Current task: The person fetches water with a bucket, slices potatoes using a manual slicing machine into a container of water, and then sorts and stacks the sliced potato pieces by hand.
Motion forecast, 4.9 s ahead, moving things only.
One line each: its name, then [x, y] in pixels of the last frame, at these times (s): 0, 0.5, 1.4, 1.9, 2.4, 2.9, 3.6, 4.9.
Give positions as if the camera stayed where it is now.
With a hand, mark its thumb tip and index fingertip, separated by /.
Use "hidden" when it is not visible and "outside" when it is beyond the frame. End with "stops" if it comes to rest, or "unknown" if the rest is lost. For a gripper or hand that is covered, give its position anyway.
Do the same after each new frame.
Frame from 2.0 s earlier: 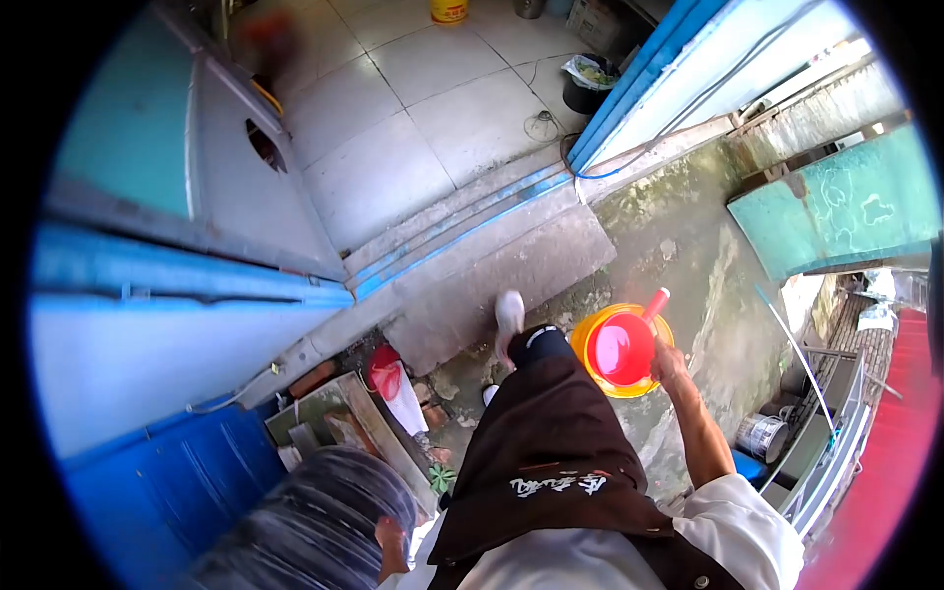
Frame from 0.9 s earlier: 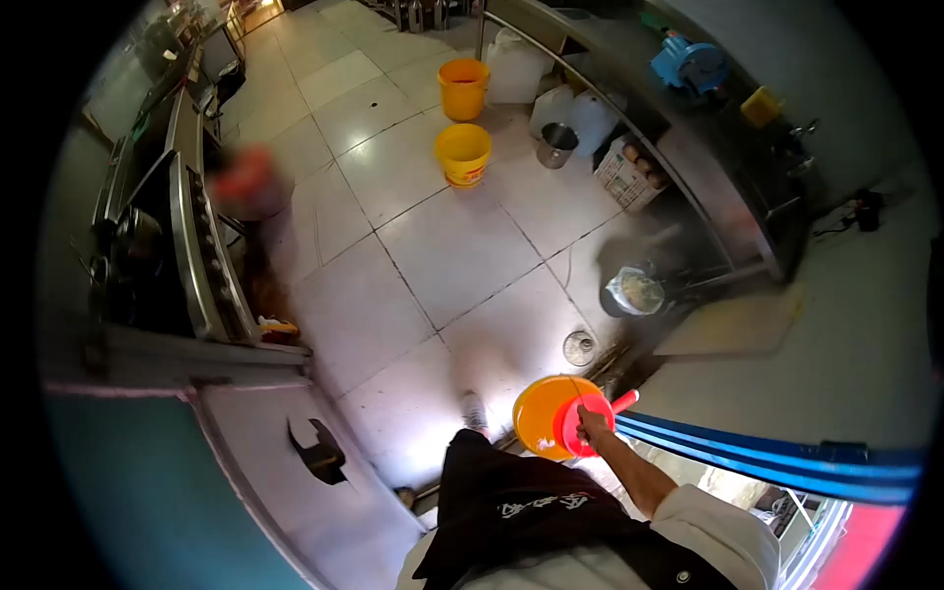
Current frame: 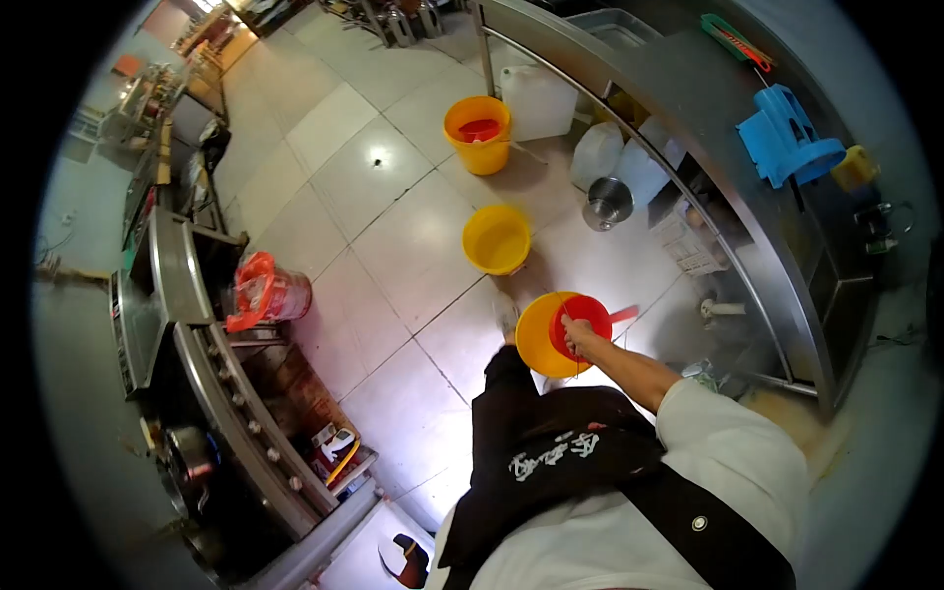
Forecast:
orange-yellow plastic bucket: [555, 335] [571, 210] [532, 161] [532, 146] [542, 166] stops
red plastic water scoop: [581, 326] [585, 203] [540, 168] [544, 152] [554, 163] stops
blue hand-crank slicer: [786, 140] [786, 140] [786, 140] [786, 140] [786, 140] [786, 140] [790, 143] [826, 169]
left hand: [418, 496]/[420, 500] [400, 327]/[401, 336] [479, 323]/[482, 336] [481, 298]/[481, 312] [455, 147]/[457, 156] [599, 88]/[596, 101] [798, 113]/[794, 108] [801, 153]/[825, 133]
right hand: [564, 314]/[566, 331] [581, 181]/[581, 191] [542, 139]/[539, 144] [537, 125]/[537, 128] [658, 190]/[657, 194] [748, 269]/[744, 269] [801, 186]/[798, 184] [847, 220]/[849, 213]

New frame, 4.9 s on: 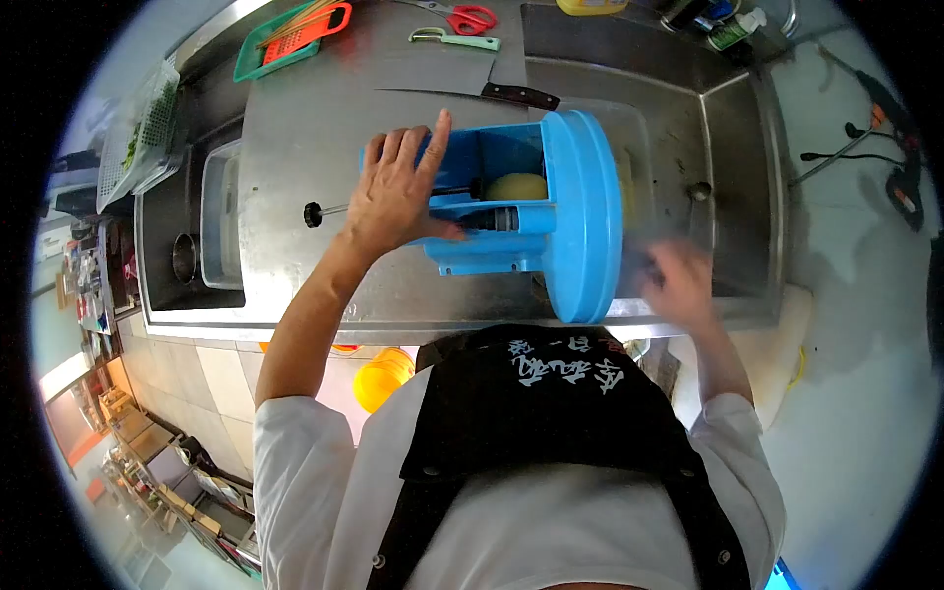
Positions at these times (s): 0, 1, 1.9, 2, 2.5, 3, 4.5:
left hand: [451, 230]/[450, 115] [454, 231]/[462, 119] [461, 234]/[474, 121] [463, 234]/[481, 121] [465, 235]/[481, 123] [466, 234]/[487, 124] [466, 232]/[472, 121]
right hand: [627, 269]/[628, 241] [598, 152]/[597, 138] [602, 253]/[602, 240] [623, 284]/[621, 263] [594, 228]/[589, 215] [603, 152]/[606, 140] [600, 248]/[600, 239]

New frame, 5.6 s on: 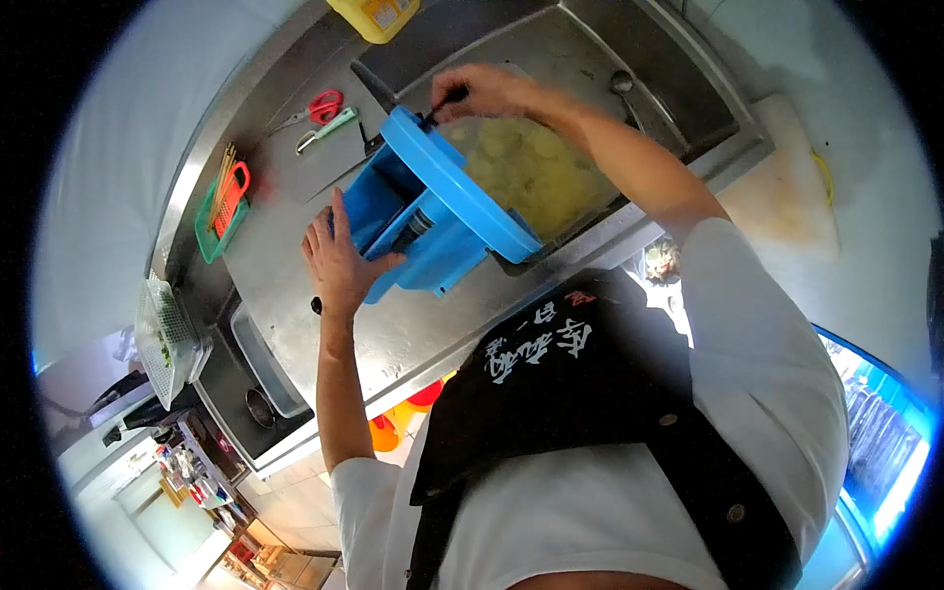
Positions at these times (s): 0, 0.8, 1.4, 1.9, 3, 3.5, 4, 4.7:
right hand: [447, 121]/[442, 112] [514, 192]/[509, 182] [465, 134]/[459, 127] [462, 121]/[457, 107] [551, 202]/[537, 189] [521, 183]/[516, 178] [471, 138]/[472, 136] [495, 162]/[490, 152]

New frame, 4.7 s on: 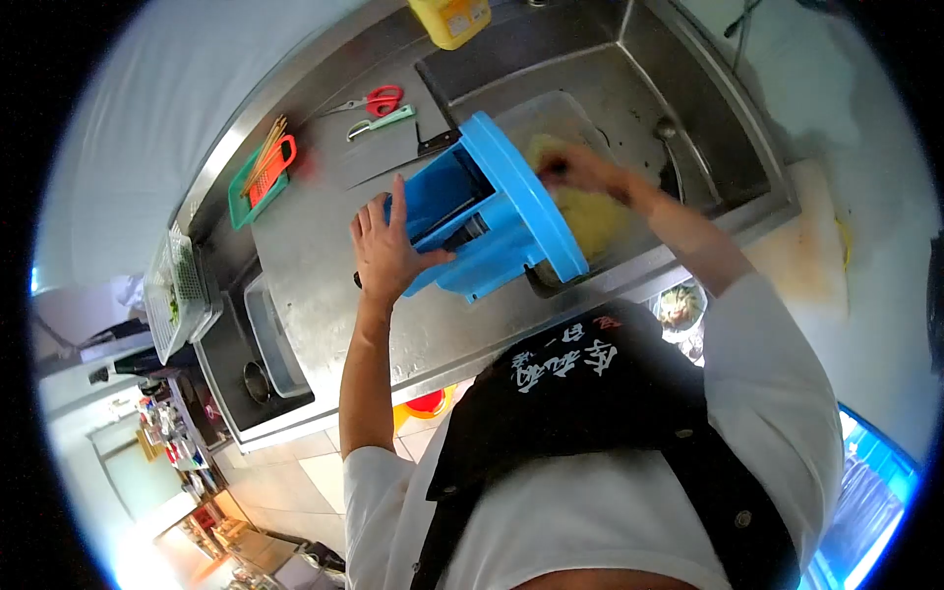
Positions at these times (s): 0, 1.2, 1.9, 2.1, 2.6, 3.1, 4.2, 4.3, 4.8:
left hand: [444, 258]/[398, 178] [444, 259]/[399, 178] [444, 259]/[393, 182] [443, 257]/[391, 182] [442, 259]/[388, 187] stops
right hand: [547, 185]/[544, 175] [527, 147]/[526, 142] [534, 162]/[530, 157] [591, 229]/[581, 216] [546, 179]/[536, 174] [531, 129]/[516, 112] [599, 211]/[590, 199] [577, 168]/[564, 154] [600, 207]/[585, 198]

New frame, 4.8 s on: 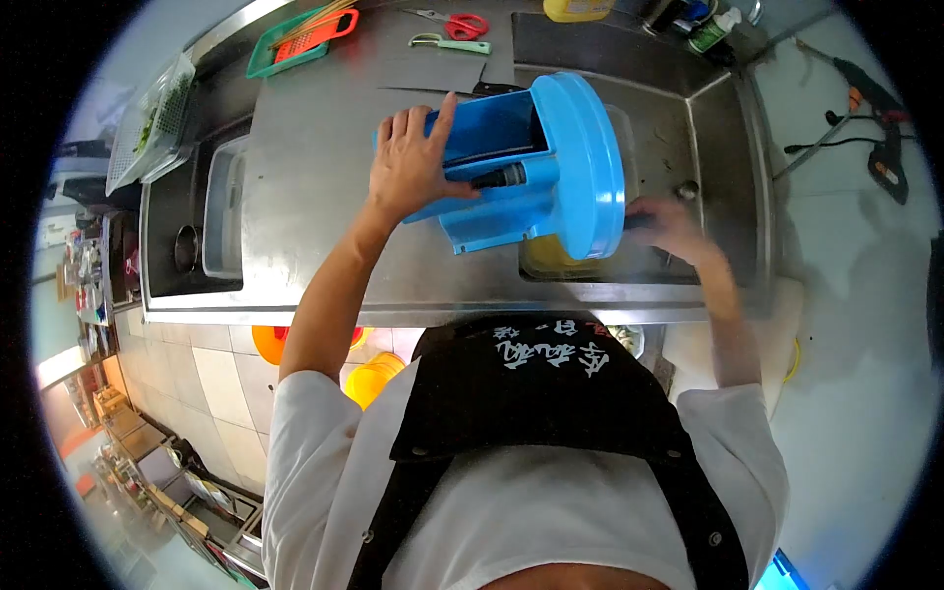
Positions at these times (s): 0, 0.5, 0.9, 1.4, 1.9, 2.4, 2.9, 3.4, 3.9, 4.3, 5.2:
blue hand-crank slicer: [521, 168] [513, 166] [506, 166] [502, 168] [495, 169] [503, 166] [511, 168] [352, 82] [353, 50] [336, 54] [336, 54]
left hand: [468, 191]/[452, 97] [464, 196]/[451, 102] [467, 193]/[462, 99] [470, 194]/[468, 99] [470, 194]/[470, 99] [468, 192]/[464, 95] [454, 190]/[438, 95] [300, 121]/[272, 56] [304, 65]/[297, 14] [315, 99]/[292, 66] [538, 251]/[538, 225]
right hand: [630, 220]/[619, 205] [598, 185]/[594, 182] [612, 118]/[607, 110] [647, 197]/[638, 183] [616, 217]/[614, 218] [612, 113]/[613, 101] [562, 146]/[567, 127] [347, 28]/[359, 26] outside [549, 86]/[557, 75] [589, 217]/[583, 202]

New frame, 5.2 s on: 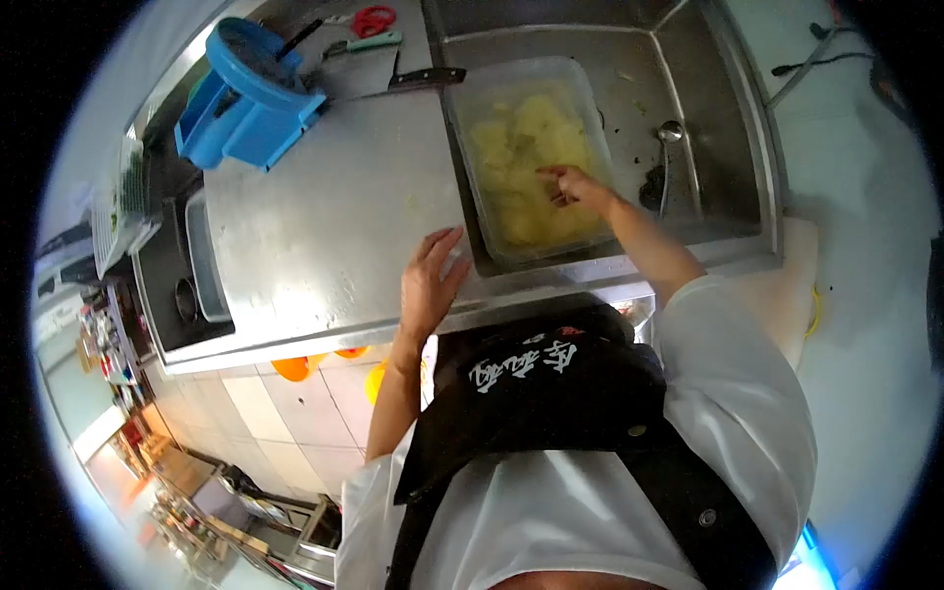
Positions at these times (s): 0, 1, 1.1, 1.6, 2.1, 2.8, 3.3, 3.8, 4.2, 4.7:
fanned stack of potato slices: hidden hidden hidden hidden [507, 177] [519, 183] [503, 177] [498, 176] [513, 176] [545, 193]
small bunch of potato slices: hidden hidden hidden hidden [578, 165] [585, 145] [561, 154] [561, 154] [560, 155] hidden
left hand: [464, 259]/[458, 231] [521, 189]/[498, 184] [519, 186]/[495, 182] [518, 202]/[510, 201] [519, 179]/[515, 163] [514, 187]/[513, 173] [504, 183]/[499, 169] [497, 179]/[494, 168] [516, 181]/[511, 171] [555, 211]/[541, 193]
right hand: [548, 189]/[542, 173] [543, 194]/[550, 181] [542, 192]/[549, 177] [541, 195]/[546, 189] [586, 161]/[578, 150] [591, 140]/[576, 132] [565, 160]/[559, 146] [547, 183]/[549, 187] [565, 156]/[558, 156] [556, 192]/[548, 180]

